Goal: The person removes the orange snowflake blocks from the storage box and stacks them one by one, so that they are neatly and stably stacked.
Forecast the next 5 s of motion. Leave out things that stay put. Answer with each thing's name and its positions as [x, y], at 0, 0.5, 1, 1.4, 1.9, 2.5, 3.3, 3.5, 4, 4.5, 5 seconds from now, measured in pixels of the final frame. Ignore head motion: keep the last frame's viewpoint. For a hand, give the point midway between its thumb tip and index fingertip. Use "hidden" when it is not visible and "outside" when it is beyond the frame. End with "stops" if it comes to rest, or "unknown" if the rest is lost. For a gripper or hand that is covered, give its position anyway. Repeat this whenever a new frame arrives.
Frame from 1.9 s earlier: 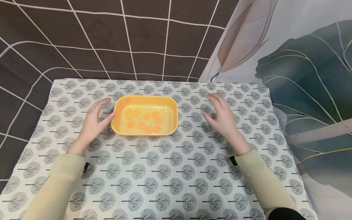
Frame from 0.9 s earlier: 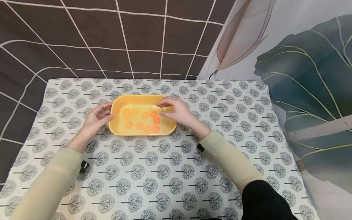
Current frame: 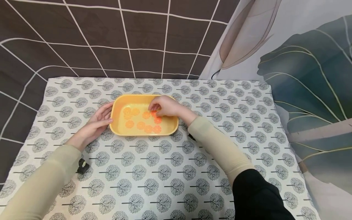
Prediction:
orange snowflake block: [155, 114] [155, 114] [155, 114] [154, 115] [156, 115] [175, 108] [191, 117] stops
right hand: [155, 113] [155, 113] [154, 115] [154, 118] [155, 112] [177, 105] [193, 114] [194, 115] [194, 116] [192, 114] [180, 107]

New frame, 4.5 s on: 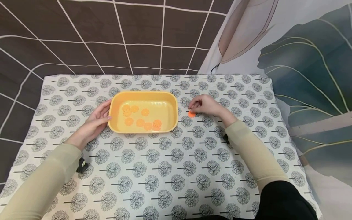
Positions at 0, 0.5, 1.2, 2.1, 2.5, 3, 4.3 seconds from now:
orange snowflake block: [157, 123] [157, 123] [157, 123] [157, 123] [156, 123] [157, 123] [171, 107]
right hand: [192, 110] [178, 103] [158, 114] [159, 122] [159, 123] [159, 123] [174, 104]

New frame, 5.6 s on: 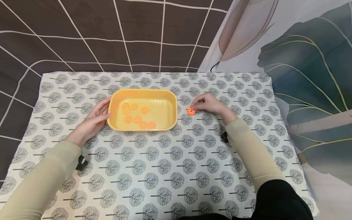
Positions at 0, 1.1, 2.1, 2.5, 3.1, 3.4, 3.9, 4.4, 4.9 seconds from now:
right hand: [194, 108] [194, 109] [172, 100] [159, 106] [153, 117] [153, 122] [153, 125] [154, 125] [152, 122]

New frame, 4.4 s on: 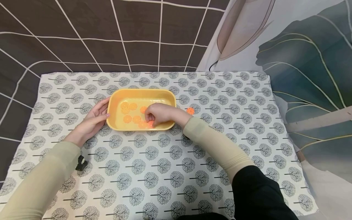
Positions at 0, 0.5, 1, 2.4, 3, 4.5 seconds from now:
orange snowflake block: [151, 124] [148, 124] [157, 113] [190, 110] stops
right hand: [153, 125] [151, 121] [160, 109] [195, 107] [194, 108] [169, 95]

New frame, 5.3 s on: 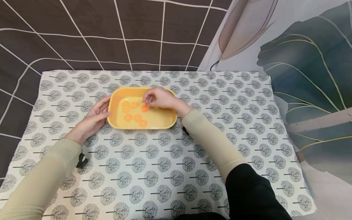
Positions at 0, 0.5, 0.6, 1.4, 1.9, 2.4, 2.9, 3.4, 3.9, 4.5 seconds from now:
orange snowflake block: [145, 108] [145, 108] [145, 108] [145, 110] [149, 110] [158, 102] [177, 100] [189, 105] [191, 109] [191, 110]
right hand: [147, 104] [144, 106] [144, 107] [144, 109] [149, 108] [159, 99] [181, 96] [193, 102] [195, 106] [195, 108]

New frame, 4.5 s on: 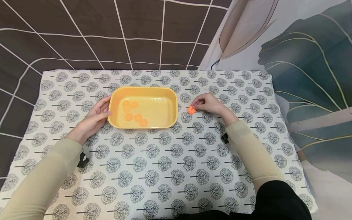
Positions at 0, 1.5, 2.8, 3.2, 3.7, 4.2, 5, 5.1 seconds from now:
orange snowflake block: [144, 122] [144, 122] [144, 122] [143, 123] [143, 122] [144, 122] [163, 106] [167, 104]
right hand: [195, 107] [171, 96] [144, 118] [144, 122] [144, 123] [145, 123] [164, 103] [168, 100]

